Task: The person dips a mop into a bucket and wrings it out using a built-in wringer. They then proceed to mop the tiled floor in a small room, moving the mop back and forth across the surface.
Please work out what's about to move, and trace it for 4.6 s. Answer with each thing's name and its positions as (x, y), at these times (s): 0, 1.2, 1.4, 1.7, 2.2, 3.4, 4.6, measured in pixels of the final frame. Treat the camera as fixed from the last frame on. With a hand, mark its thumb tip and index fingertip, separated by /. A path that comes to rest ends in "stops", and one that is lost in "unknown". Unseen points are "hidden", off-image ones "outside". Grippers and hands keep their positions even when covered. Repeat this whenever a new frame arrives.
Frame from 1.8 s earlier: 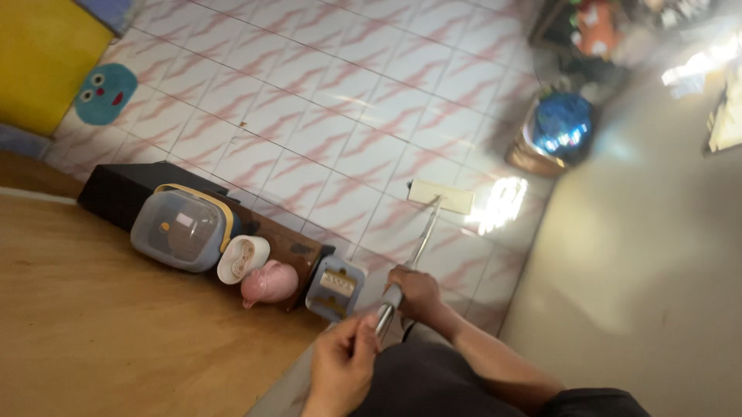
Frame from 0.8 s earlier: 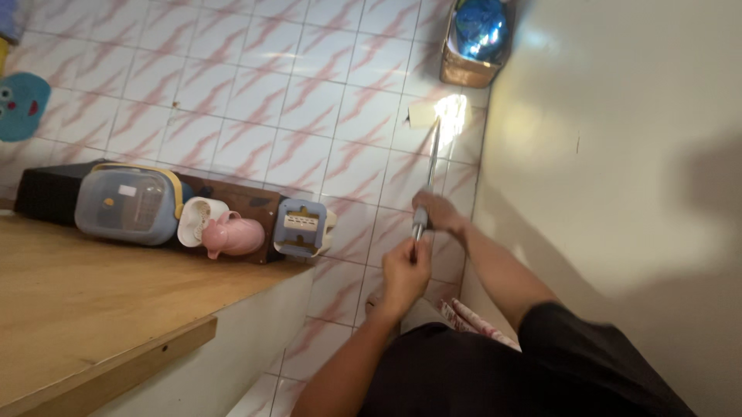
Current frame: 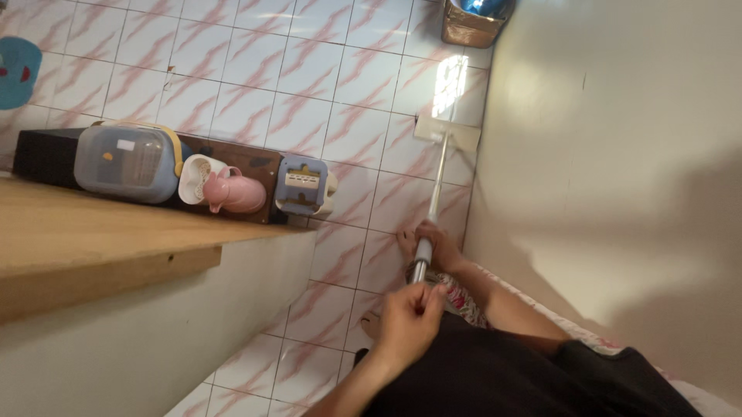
flat mop with metal handle: (437, 192) (399, 200) (382, 231) (355, 268) (383, 104) (307, 160) (286, 220)
left hand: (443, 287)/(425, 315) (400, 292)/(395, 301) (375, 348)/(367, 366) outside (395, 185)/(403, 177) (312, 248)/(319, 242) (291, 297)/(295, 289)
right hand: (414, 247)/(420, 243) (382, 246)/(388, 232) (359, 288)/(369, 270) (341, 319)/(353, 307) (385, 156)/(388, 146) (322, 206)/(321, 198) (308, 252)/(309, 241)

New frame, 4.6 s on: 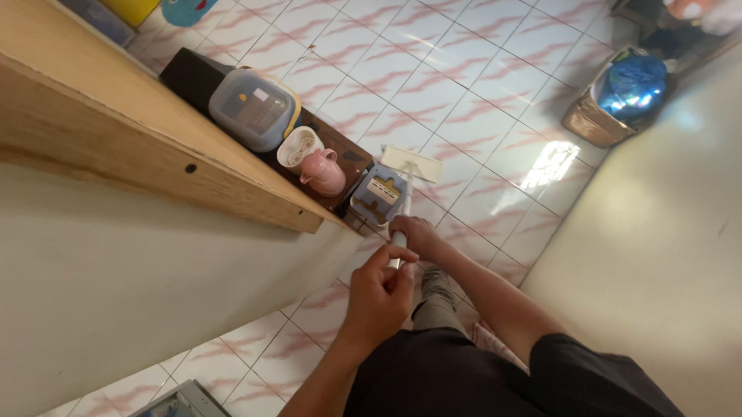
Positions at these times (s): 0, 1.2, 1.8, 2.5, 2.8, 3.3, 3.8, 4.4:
flat mop with metal handle: (406, 206) (514, 38) (541, 43) (449, 207) (467, 207) (463, 228) (516, 144) (582, 49)
left hand: (409, 267)/(414, 262) (490, 81)/(494, 81) (534, 82)/(536, 82) (399, 280)/(390, 288) (437, 274)/(436, 276) (425, 301)/(426, 297) (496, 209)/(498, 207) (571, 98)/(571, 98)
right hand: (390, 244)/(395, 236) (475, 95)/(482, 91) (498, 106)/(509, 101) (405, 250)/(412, 246) (425, 248)/(432, 240) (414, 277)/(422, 266) (473, 200)/(476, 191) (539, 117)/(541, 105)

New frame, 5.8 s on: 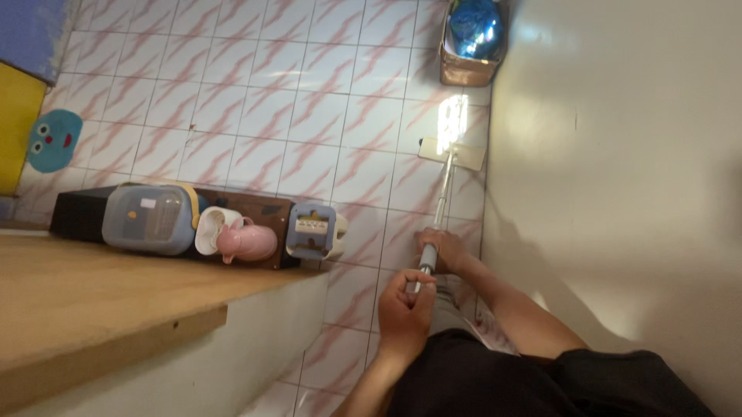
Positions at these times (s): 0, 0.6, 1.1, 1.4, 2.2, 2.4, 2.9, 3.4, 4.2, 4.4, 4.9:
flat mop with metal handle: (442, 206) (443, 194) (437, 254) (424, 310) (430, 246) (437, 173) (439, 137) (400, 283) (383, 302) (381, 218) (387, 116)
left hand: (430, 288)/(431, 286) (456, 297)/(446, 272) (441, 356)/(444, 372) outside (435, 348)/(420, 373) (449, 251)/(436, 274) (450, 195)/(440, 213) outside outside (377, 327)/(386, 325) (378, 182)/(384, 180)
right hand: (419, 258)/(426, 251) (425, 248)/(431, 232) (418, 297)/(426, 290) (411, 344)/(414, 331) (415, 293)/(417, 285) (427, 226)/(427, 216) (432, 190)/(432, 178) (391, 332)/(397, 319) (386, 351)/(387, 334) (383, 268)/(383, 258) (395, 178)/(392, 165)

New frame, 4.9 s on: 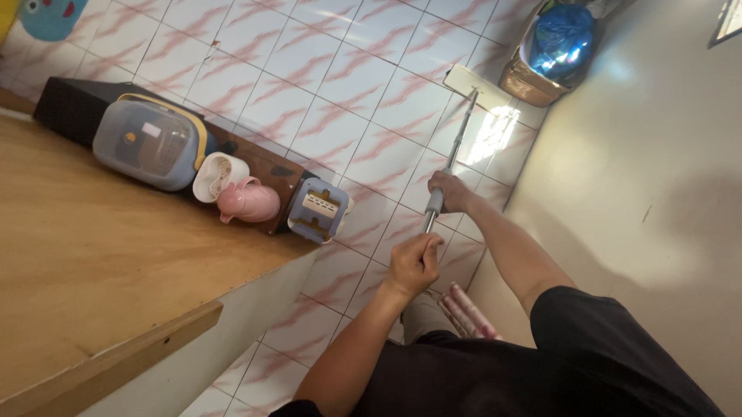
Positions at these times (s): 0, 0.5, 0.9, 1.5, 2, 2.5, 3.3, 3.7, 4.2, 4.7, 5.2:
flat mop with metal handle: (456, 148) (375, 272) (363, 289) (329, 307) (384, 100) (389, 72) (353, 303) (381, 263) (374, 305) (442, 126) (477, 19)
left hand: (431, 239)/(438, 239) outside/(341, 415) outside outside (357, 178)/(354, 190) (359, 138)/(356, 157) outside (335, 415)/(331, 382) outside (431, 226)/(406, 239) (476, 89)/(456, 99)
right hand: (432, 207)/(434, 193) (353, 320)/(358, 306) (352, 317)/(354, 304) (314, 346)/(320, 334) (369, 165)/(373, 155) (370, 140)/(375, 132) (339, 335)/(345, 327) (362, 259)/(370, 260) (358, 334)/(360, 318) (410, 180)/(414, 167) (448, 85)/(452, 72)

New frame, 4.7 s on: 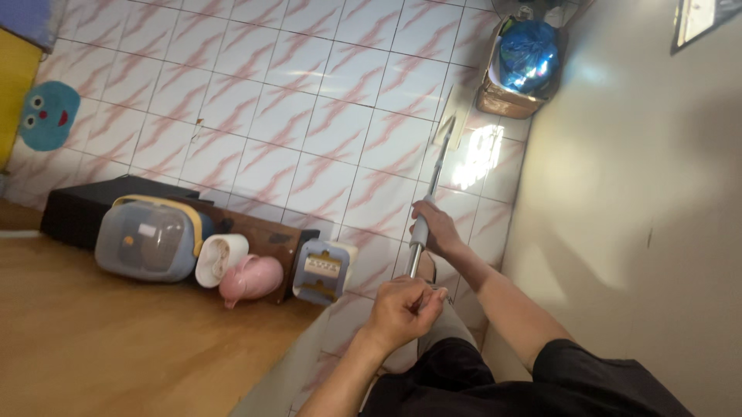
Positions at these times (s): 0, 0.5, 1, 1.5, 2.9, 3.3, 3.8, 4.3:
flat mop with metal handle: (435, 182) (449, 65) (403, 67) (396, 193) (442, 398) (476, 259) (488, 236) outside
left hand: (443, 293)/(422, 309) (461, 140)/(444, 152) (421, 134)/(413, 156) (420, 329)/(423, 315) outside (470, 375)/(469, 386) (501, 355)/(484, 363) outside
right hand: (414, 227)/(415, 214) (432, 123)/(435, 110) (403, 136)/(403, 124) (409, 256)/(400, 248) (417, 404)/(423, 398) (453, 283)/(451, 274) (470, 265)/(467, 255) outside/(415, 407)

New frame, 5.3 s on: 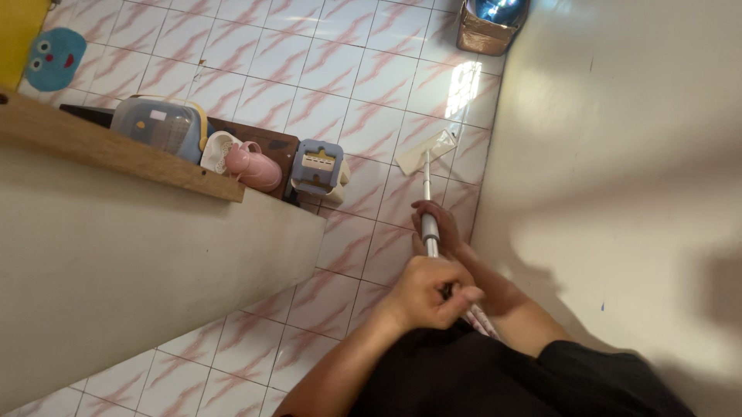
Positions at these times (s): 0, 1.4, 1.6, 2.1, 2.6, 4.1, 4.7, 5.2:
flat mop with metal handle: (427, 191) (412, 146) (403, 169) (410, 153) (416, 37) (374, 64) (364, 142) (342, 157)
left hand: (483, 294)/(463, 294) (431, 218)/(408, 234) (405, 254)/(412, 256) (428, 213)/(412, 240) (431, 81)/(408, 96) (344, 101)/(343, 128) (358, 203)/(354, 224) (328, 242)/(328, 268)
right hand: (412, 215)/(418, 214) (406, 206)/(396, 192) (395, 231)/(389, 220) (407, 200)/(400, 181) (409, 98)/(408, 85) (373, 147)/(370, 139) (372, 195)/(365, 186) (337, 224)/(336, 208)

